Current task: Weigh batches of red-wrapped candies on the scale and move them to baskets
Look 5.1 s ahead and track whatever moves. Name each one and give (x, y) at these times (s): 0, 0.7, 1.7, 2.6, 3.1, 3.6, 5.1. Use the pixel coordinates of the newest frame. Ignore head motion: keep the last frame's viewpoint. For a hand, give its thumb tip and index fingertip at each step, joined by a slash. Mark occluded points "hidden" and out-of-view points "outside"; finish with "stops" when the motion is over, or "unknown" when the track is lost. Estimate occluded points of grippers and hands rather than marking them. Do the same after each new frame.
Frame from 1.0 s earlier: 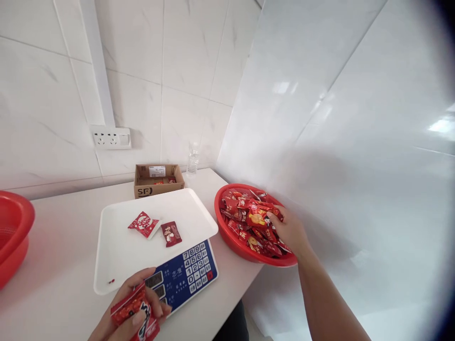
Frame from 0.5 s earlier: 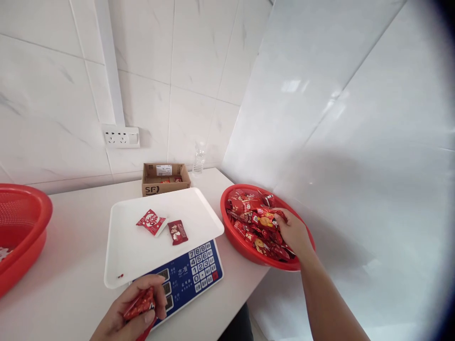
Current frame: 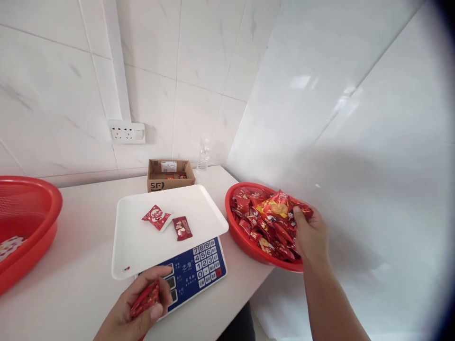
large red snack packet with gold, black and white print: (145, 301) (173, 296) (182, 314) (189, 331) stops
red and yellow snack packet: (277, 207) (203, 209) (184, 204) stops
small red candy with white label: hidden hidden hidden hidden (257, 236) (243, 216) (175, 226)
left hand: (162, 296)/(169, 274) (172, 316)/(184, 306) (180, 340)/(196, 317) outside/(198, 317) unknown
right hand: (295, 205)/(293, 201) (201, 203)/(200, 201) (142, 255)/(137, 229) (251, 234)/(247, 233) (263, 237)/(262, 232) (248, 220)/(244, 219) (188, 225)/(185, 210)

